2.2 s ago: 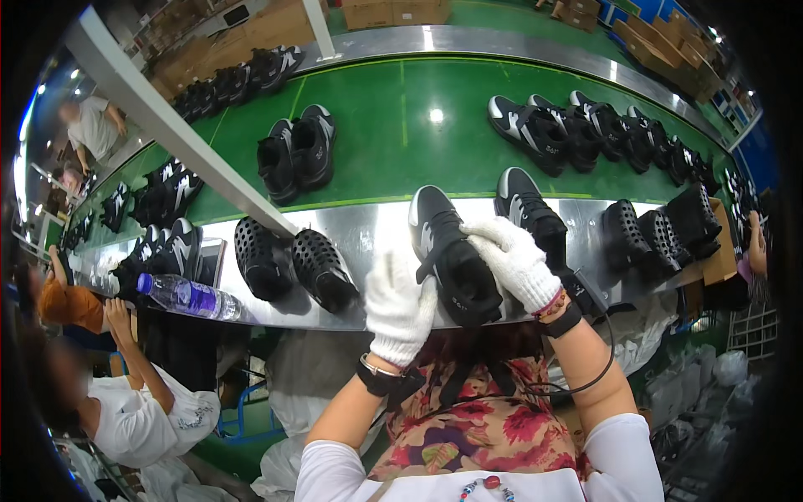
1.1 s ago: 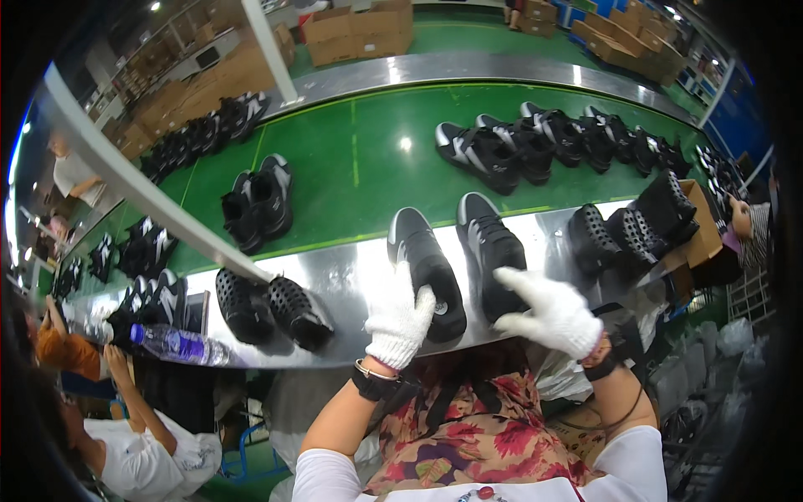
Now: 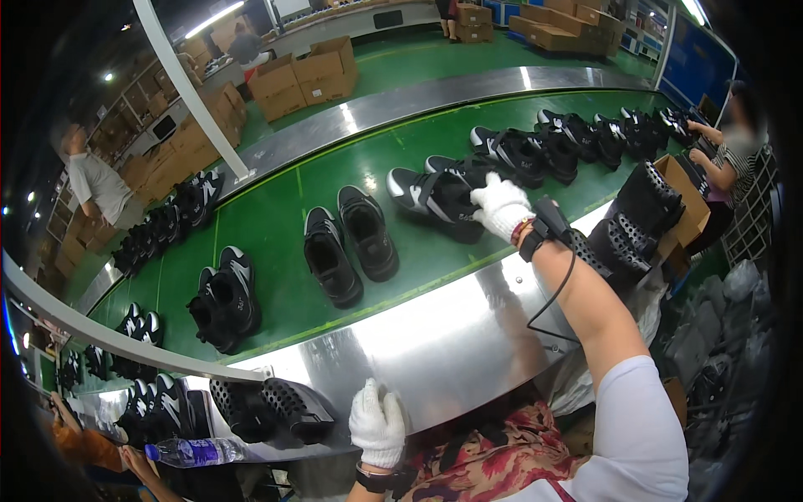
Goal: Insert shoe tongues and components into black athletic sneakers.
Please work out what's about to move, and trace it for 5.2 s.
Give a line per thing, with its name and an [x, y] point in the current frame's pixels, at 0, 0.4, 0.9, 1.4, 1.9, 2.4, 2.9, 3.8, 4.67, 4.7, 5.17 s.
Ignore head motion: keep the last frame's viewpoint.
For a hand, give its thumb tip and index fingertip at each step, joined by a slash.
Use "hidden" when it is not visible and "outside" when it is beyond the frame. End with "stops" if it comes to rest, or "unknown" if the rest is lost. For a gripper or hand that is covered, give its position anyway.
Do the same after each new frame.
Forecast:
black and gray sneaker: [433, 205] [451, 226] [450, 316] [460, 312] [450, 303] stops
black and gray sneaker: [465, 179] [489, 201] [554, 314] [554, 314] [554, 314] [520, 308] [527, 304] [505, 327] [513, 293] [514, 296] [515, 287]
black perforated shoe insert: hidden hidden [605, 259] [594, 252] [521, 350] [585, 344] hidden hidden hidden hidden hidden
left hand: [389, 396]/[373, 380] [399, 388]/[384, 370] [438, 342]/[419, 323] [489, 361]/[484, 339] [496, 322]/[473, 298] [500, 310]/[503, 293] [521, 299]/[514, 291] unknown
right hand: [478, 218]/[477, 201] [477, 233]/[482, 228] [573, 320]/[577, 308] [614, 286]/[606, 266] [532, 388]/[541, 344] [585, 354]/[584, 334] [527, 319]/[533, 296] [536, 304]/[529, 304] [542, 281]/[537, 264] [546, 274]/[539, 259] [321, 418]/[299, 400]

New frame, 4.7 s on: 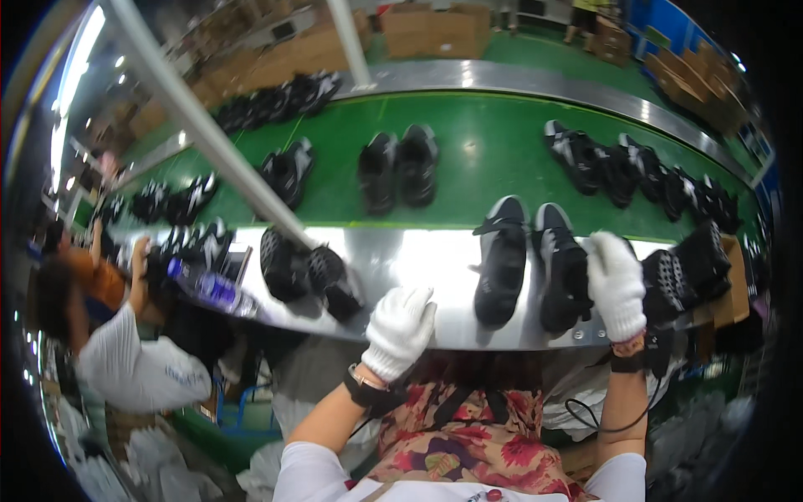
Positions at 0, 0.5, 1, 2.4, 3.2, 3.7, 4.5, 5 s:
black and gray sneaker: [501, 262] [501, 262] [501, 262] [501, 270] [495, 269] [493, 275] [505, 227] [461, 165]
black and gray sneaker: [561, 267] [565, 261] [565, 261] [565, 261] [565, 261] [565, 261] [539, 217] [493, 160]
black and gray sneaker: [612, 171] [612, 171] [612, 171] [612, 171] [612, 171] [612, 171] [612, 171] [567, 162]
black perforated shoe insert: [334, 282] [334, 282] [407, 275] hidden hidden hidden hidden hidden
left hand: [428, 305]/[428, 289] [430, 313]/[419, 282] [379, 301]/[403, 281] [506, 269]/[508, 257] [497, 285]/[506, 265] [466, 294]/[475, 269] [481, 283]/[465, 248] [437, 321]/[429, 297]
right hand: [594, 253]/[594, 237] [353, 296]/[342, 273] [436, 313]/[434, 292] [501, 294]/[521, 263] [518, 261]/[513, 247] [513, 266]/[510, 256] [513, 276]/[515, 254] [572, 167]/[572, 147]

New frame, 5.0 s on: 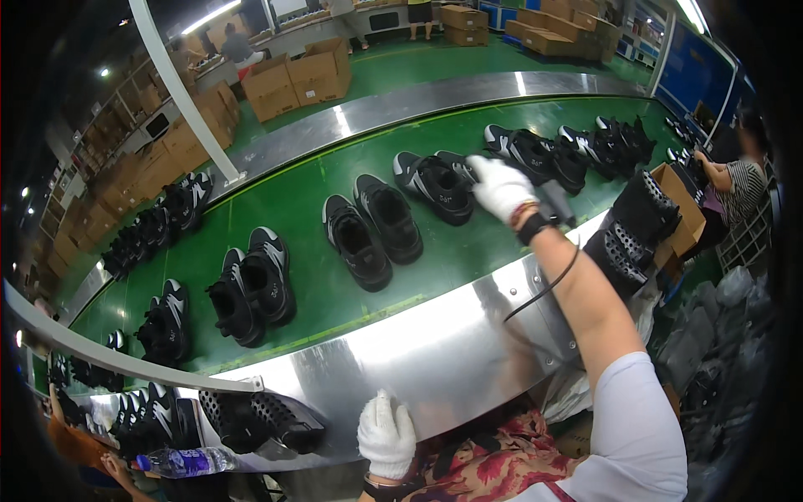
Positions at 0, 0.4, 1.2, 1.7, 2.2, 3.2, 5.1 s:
black and gray sneaker: [433, 187] [426, 189] [446, 235] [464, 309] [466, 334] [462, 315] [462, 315]
black and gray sneaker: [467, 174] [458, 169] [522, 292] [521, 304] [518, 323] [519, 307] [513, 344]
black perforated shoe insert: [572, 271] [572, 271] [572, 271] [572, 271] [568, 270] [570, 323] hidden
left hand: [401, 409]/[382, 392] [403, 411]/[386, 395] [449, 276]/[444, 237] [479, 340]/[476, 324] [491, 388]/[483, 366] [538, 331]/[531, 312] [484, 359]/[493, 344]
right hand: [475, 188]/[469, 166] [456, 202]/[448, 181] [525, 348]/[522, 318] [522, 357]/[524, 339] [595, 291]/[585, 276] [592, 345]/[597, 329] [540, 333]/[535, 325]

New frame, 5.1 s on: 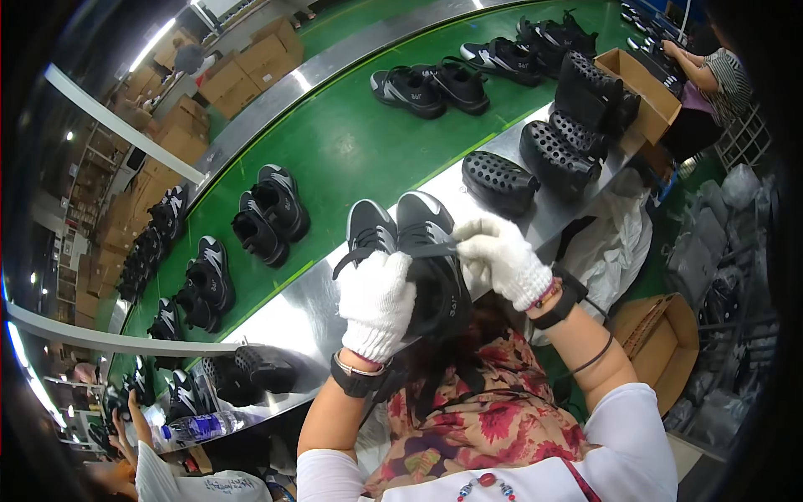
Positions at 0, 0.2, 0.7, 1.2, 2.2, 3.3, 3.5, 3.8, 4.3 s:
black and gray sneaker: [371, 241] [371, 241] [371, 241] [371, 241] [371, 241] [365, 286] [360, 296] [366, 282] [369, 286]
black and gray sneaker: [433, 261] [431, 259] [430, 253] [428, 229] stops
black perforated shoe insert: [265, 368] [265, 368] [265, 368] [265, 368] [300, 375] hidden hidden hidden hidden
left hand: [402, 279]/[405, 263] [403, 279]/[404, 262] [366, 308]/[350, 294] [351, 332]/[343, 319] [299, 353]/[290, 313] [367, 278]/[364, 264] [354, 284]/[346, 269] [377, 289]/[370, 276] [348, 310]/[327, 294]
right hand: [461, 245]/[456, 238] [456, 269]/[452, 265] [456, 244]/[440, 217] [288, 370]/[271, 358] [370, 393]/[340, 354] [369, 304]/[375, 268] [372, 309]/[378, 268] [382, 283]/[386, 259] [376, 266]/[370, 256]

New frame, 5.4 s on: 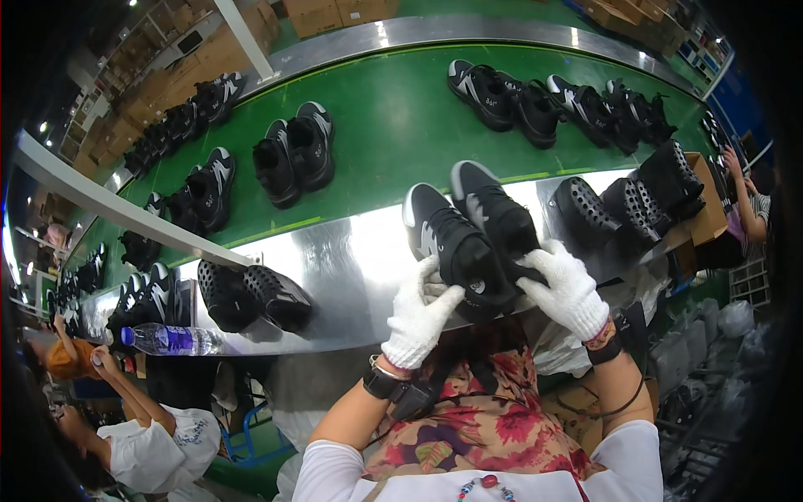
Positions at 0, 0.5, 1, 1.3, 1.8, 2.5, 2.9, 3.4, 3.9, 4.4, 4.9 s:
black and gray sneaker: [457, 251] [451, 254] [439, 258] [435, 242] [371, 140] stops
black and gray sneaker: [496, 217] [486, 212] [484, 212] [469, 201] [408, 115] [407, 124] stops
black and gray sneaker: [482, 94] [482, 94] [482, 94] [482, 94] [482, 94] [463, 90] [461, 221] [480, 230] [474, 216] stops
black and gray sneaker: [532, 110] [532, 110] [532, 110] [532, 110] [532, 110] [497, 80] [546, 184] [591, 239] [591, 239] [591, 239] [550, 234]
black perforated shoe insert: [586, 211] [586, 211] [586, 211] [586, 211] [586, 211] [586, 211] [586, 211] [589, 210] [588, 230] [543, 248] [570, 286]
left hand: [460, 286]/[439, 260] [448, 277]/[444, 276] [437, 278]/[438, 287] [433, 281]/[430, 285] [414, 296]/[406, 292] [418, 302]/[411, 296] [434, 257]/[416, 236] [470, 289]/[467, 264] [510, 284]/[485, 228] [534, 237]/[524, 215] [511, 223]/[510, 211]
right hand: [524, 282]/[525, 260] [499, 325]/[497, 291] [495, 314]/[501, 286] [478, 297]/[487, 269] [420, 142]/[417, 121] [476, 116]/[474, 111] [490, 268]/[493, 245] [616, 239]/[610, 222] [603, 270]/[607, 253] [555, 284]/[567, 252] [583, 303]/[583, 279]

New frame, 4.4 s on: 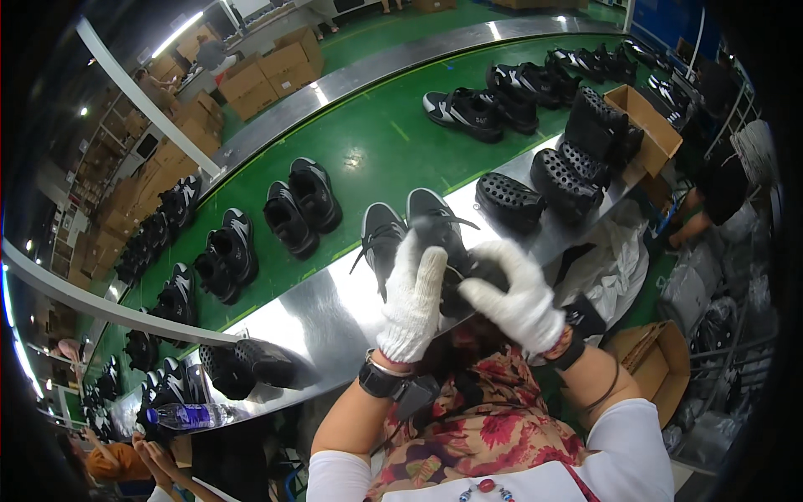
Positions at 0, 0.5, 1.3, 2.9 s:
black and gray sneaker: [435, 233] [441, 245] [456, 243] [432, 254]
black perforated shoe insert: [449, 257] [488, 283] hidden hidden
left hand: [432, 252]/[423, 235] [429, 243]/[425, 233] [459, 252]/[457, 243] [362, 330]/[355, 319]
right hand: [464, 288]/[469, 254] [506, 294]/[504, 270] [458, 266]/[466, 235] [480, 234]/[471, 212]

